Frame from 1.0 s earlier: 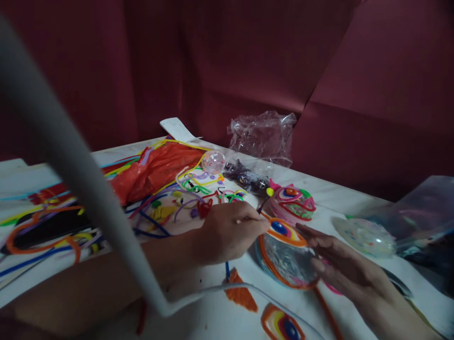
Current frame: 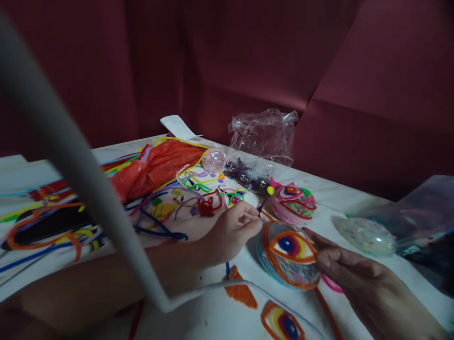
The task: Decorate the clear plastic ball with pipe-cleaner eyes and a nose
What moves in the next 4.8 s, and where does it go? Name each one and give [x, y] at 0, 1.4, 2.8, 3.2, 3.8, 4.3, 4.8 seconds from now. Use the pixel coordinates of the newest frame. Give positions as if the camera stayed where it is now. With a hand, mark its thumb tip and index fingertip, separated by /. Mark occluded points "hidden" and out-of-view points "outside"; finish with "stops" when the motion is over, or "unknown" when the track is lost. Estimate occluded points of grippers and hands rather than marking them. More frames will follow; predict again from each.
orange pipe-cleaner eye: [292, 247] [302, 263] [297, 262] [295, 262] [293, 258] [294, 260] [292, 261]
clear plastic ball wrapped with orange and blue pipe cleaners: [289, 257] [292, 268] [291, 269] [292, 269] [291, 268] [294, 271] [293, 272]
left hand: [261, 225]/[260, 218] [284, 261]/[287, 237] [280, 256]/[282, 237] [280, 256]/[282, 238] [278, 253]/[280, 234] [304, 256]/[292, 229] [298, 253]/[289, 233]
right hand: [316, 252]/[309, 265] [329, 279]/[324, 283] [317, 276]/[315, 288] [322, 274]/[329, 286] [322, 268]/[325, 260] [312, 276]/[321, 258] [317, 275]/[316, 252]

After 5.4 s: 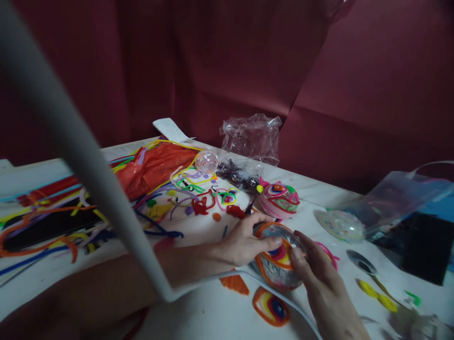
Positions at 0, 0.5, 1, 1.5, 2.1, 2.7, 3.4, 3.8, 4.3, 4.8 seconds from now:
orange pipe-cleaner eye: [279, 249] [280, 247] [282, 247] [281, 246] [282, 244] [281, 243] [283, 245] [283, 243] [277, 235] [271, 235]
left hand: [287, 244]/[276, 224] [278, 234]/[274, 224] [277, 238]/[277, 221] [277, 239]/[278, 221] [278, 238]/[274, 221] [277, 238]/[276, 223] [273, 251]/[289, 246] [282, 273]/[292, 243] [274, 297]/[289, 240] [272, 291]/[283, 241]
right hand: [289, 245]/[291, 232] [295, 243]/[292, 233] [293, 244]/[293, 232] [294, 241]/[291, 231] [295, 244]/[290, 229] [294, 242]/[289, 227] [291, 240]/[288, 224] [293, 240]/[288, 224] [289, 232]/[280, 219] [293, 229]/[280, 218]

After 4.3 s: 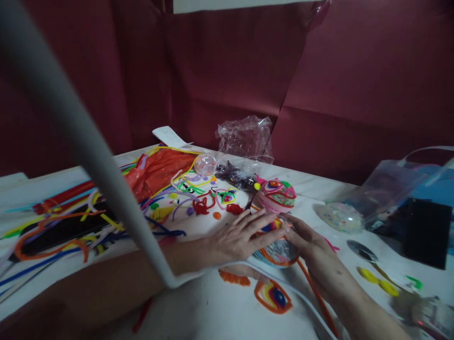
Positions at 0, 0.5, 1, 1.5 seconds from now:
left hand: [272, 285]/[283, 230] [270, 279]/[278, 232] [269, 276]/[277, 234] [272, 275]/[275, 227]

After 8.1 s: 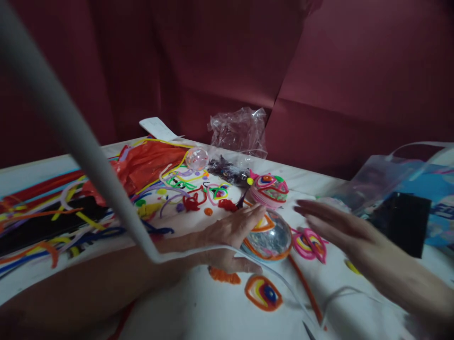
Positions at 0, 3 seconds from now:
orange pipe-cleaner eye: [262, 224] [252, 242]
clear plastic ball wrapped with orange and blue pipe cleaners: [269, 237] [264, 245]
left hand: [264, 285]/[264, 211] [255, 242]/[241, 209]
right hand: [291, 211]/[278, 200] [254, 231]/[255, 202]

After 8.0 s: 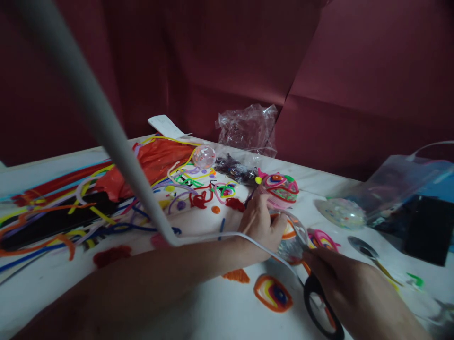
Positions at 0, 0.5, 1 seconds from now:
left hand: [281, 215]/[275, 199] [275, 202]/[268, 194] [271, 205]/[266, 198]

